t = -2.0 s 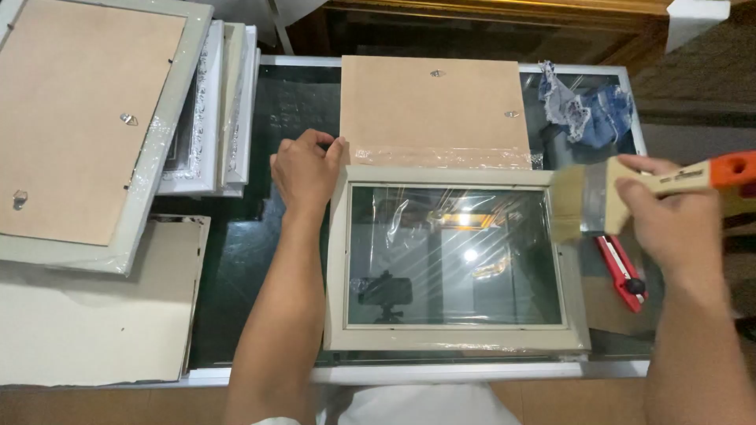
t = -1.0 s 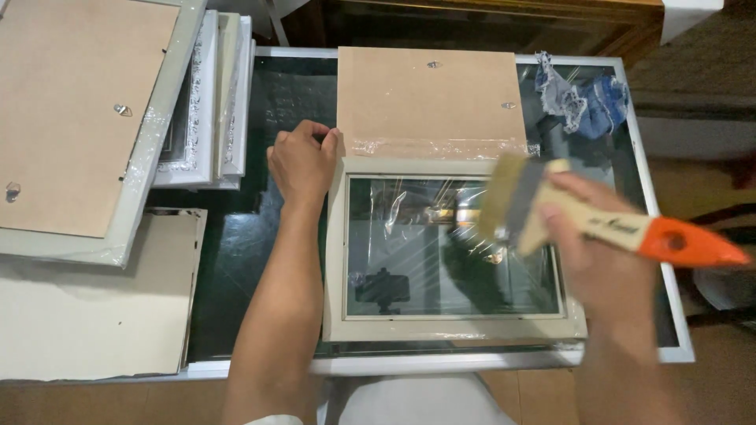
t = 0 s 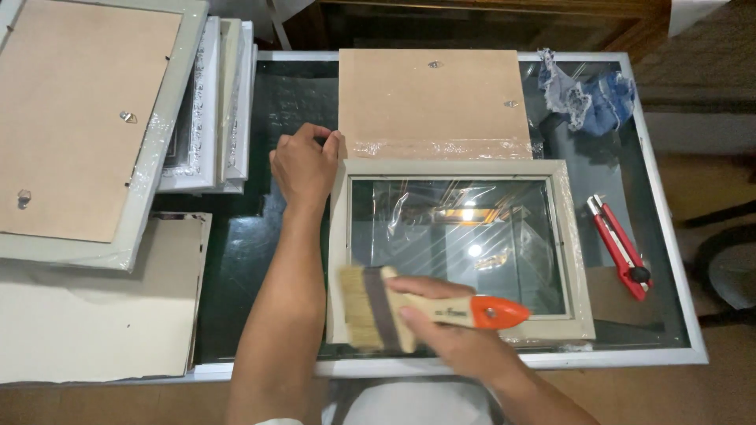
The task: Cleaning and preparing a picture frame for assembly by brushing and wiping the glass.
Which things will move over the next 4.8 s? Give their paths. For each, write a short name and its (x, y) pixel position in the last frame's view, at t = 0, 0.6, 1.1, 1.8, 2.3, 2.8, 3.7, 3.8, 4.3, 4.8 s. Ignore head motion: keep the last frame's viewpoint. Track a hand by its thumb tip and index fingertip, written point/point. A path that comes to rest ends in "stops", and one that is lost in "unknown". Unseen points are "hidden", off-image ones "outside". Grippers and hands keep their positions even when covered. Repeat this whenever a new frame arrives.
wide paintbrush with orange-tipped handle: (425, 311) (647, 273) (582, 236) (488, 223) (444, 230) (658, 218) (537, 311) (509, 262) (466, 303) (432, 332)
right hand: (408, 316)/(391, 286) (645, 269)/(661, 239) (568, 232)/(580, 202) (480, 229)/(484, 202) (420, 236)/(427, 207) (654, 216)/(664, 199) (550, 330)/(531, 335) (535, 272)/(510, 271) (494, 313)/(470, 321) (467, 339)/(430, 345)

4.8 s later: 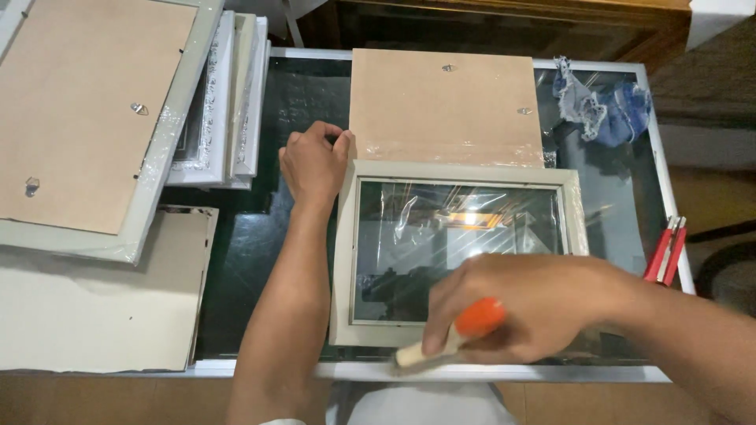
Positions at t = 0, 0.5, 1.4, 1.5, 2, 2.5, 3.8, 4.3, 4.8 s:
wide paintbrush with orange-tipped handle: (439, 342) (411, 306) (409, 221) (410, 166) (437, 194) (472, 198) (529, 254) (576, 207) (650, 367)
right hand: (475, 351)/(437, 356) (450, 321)/(408, 320) (440, 235)/(394, 222) (449, 183)/(408, 166) (455, 205)/(425, 190) (491, 211)/(459, 196) (538, 276)/(515, 253) (584, 219)/(567, 208) (636, 386)/(605, 351)

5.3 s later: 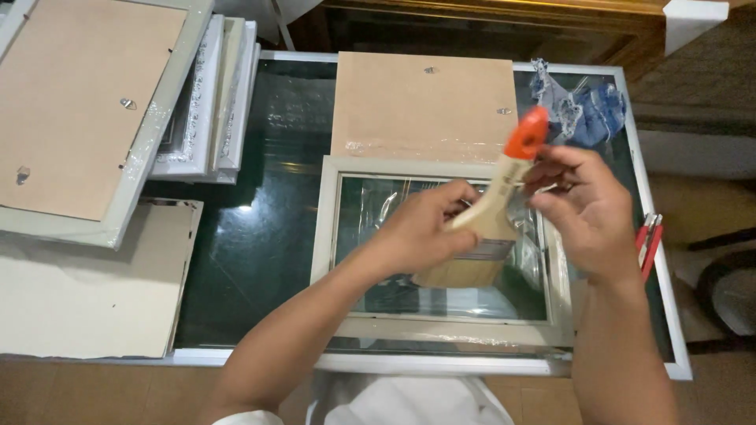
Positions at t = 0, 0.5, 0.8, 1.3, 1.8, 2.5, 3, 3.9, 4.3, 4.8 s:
wide paintbrush with orange-tipped handle: (493, 207) (485, 167) (496, 172) (335, 167) (362, 160) (451, 190) (344, 223) (390, 222) (211, 276) (513, 286)
left hand: (468, 243)/(480, 213) (499, 167)/(496, 141) (515, 178)/(512, 159) (356, 181)/(354, 151) (387, 166)/(380, 145) (460, 201)/(466, 183) (373, 244)/(373, 221) (401, 239)/(407, 217) (229, 278)/(223, 254) (535, 295)/(528, 273)
right hand: (535, 200)/(540, 150) (632, 150)/(560, 127) (616, 157)/(556, 127) (586, 158)/(544, 137) (648, 154)/(570, 126) (649, 158)/(570, 131) (635, 154)/(563, 133) (637, 154)/(562, 128) (620, 155)/(553, 134) (618, 152)/(552, 126)

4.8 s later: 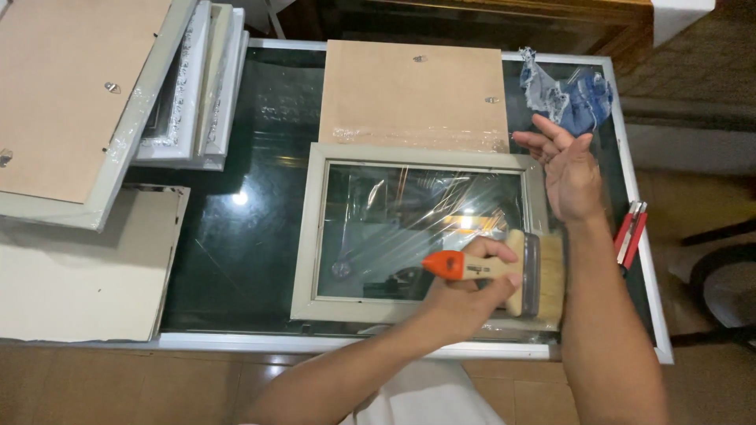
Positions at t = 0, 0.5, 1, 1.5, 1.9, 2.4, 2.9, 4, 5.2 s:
wide paintbrush with orange-tipped handle: (496, 270) (307, 276) (355, 241) (503, 198) (353, 201) (373, 177) (512, 177) (508, 143) (330, 174)
left hand: (517, 278)/(511, 257) (328, 284)/(327, 267) (378, 247)/(372, 227) (514, 207)/(518, 189) (367, 210)/(370, 190) (398, 193)/(395, 168) (521, 188)/(527, 168) (518, 154)/(523, 132) (332, 193)/(346, 180)
right hand: (600, 136)/(537, 113) (581, 136)/(534, 118) (590, 135)/(544, 110) (623, 128)/(560, 102) (610, 129)/(554, 105) (622, 131)/(557, 108) (632, 131)/(565, 101) (624, 133)/(557, 103) (600, 140)/(546, 113)

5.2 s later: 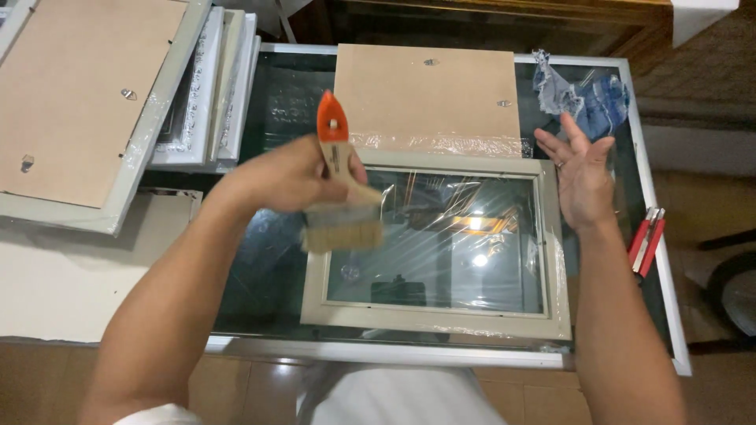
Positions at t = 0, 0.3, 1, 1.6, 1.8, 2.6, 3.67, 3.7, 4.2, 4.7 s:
wide paintbrush with orange-tipped handle: (340, 177) (364, 129) (417, 149) (457, 100) (476, 238) (496, 256) (543, 183) (551, 212) (549, 79) (382, 150)
left hand: (342, 196)/(356, 183) (380, 149)/(386, 127) (430, 166)/(448, 146) (472, 109)/(469, 99) (484, 263)/(491, 250) (496, 290)/(502, 273) (555, 203)/(550, 192) (564, 231)/(553, 219) (562, 88)/(565, 84) (393, 151)/(396, 141)
right hand: (617, 142)/(560, 114) (614, 142)/(560, 116) (612, 141)/(562, 110) (608, 142)/(559, 118) (612, 141)/(561, 108) (614, 139)/(561, 105) (625, 134)/(563, 107) (631, 132)/(565, 105) (662, 136)/(576, 107) (633, 137)/(566, 111)

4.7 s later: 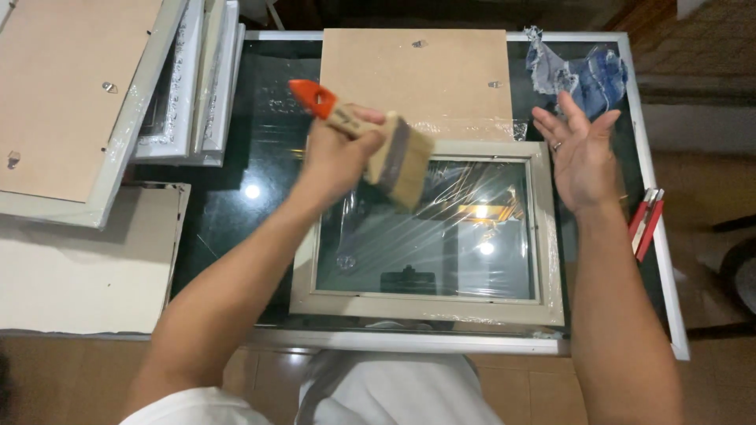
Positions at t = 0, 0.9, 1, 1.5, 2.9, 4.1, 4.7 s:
wide paintbrush with orange-tipped handle: (366, 136) (503, 170) (461, 171) (182, 185) (463, 256) (297, 72) (396, 186)
left hand: (377, 136)/(380, 126) (510, 174)/(518, 155) (472, 173)/(478, 161) (210, 171)/(205, 159) (473, 262)/(479, 241) (317, 89)/(313, 69) (397, 194)/(401, 189)
right hand: (621, 115)/(557, 90) (619, 112)/(558, 88) (614, 115)/(558, 90) (609, 115)/(549, 94) (610, 115)/(553, 93) (595, 118)/(549, 97) (599, 122)/(551, 90)

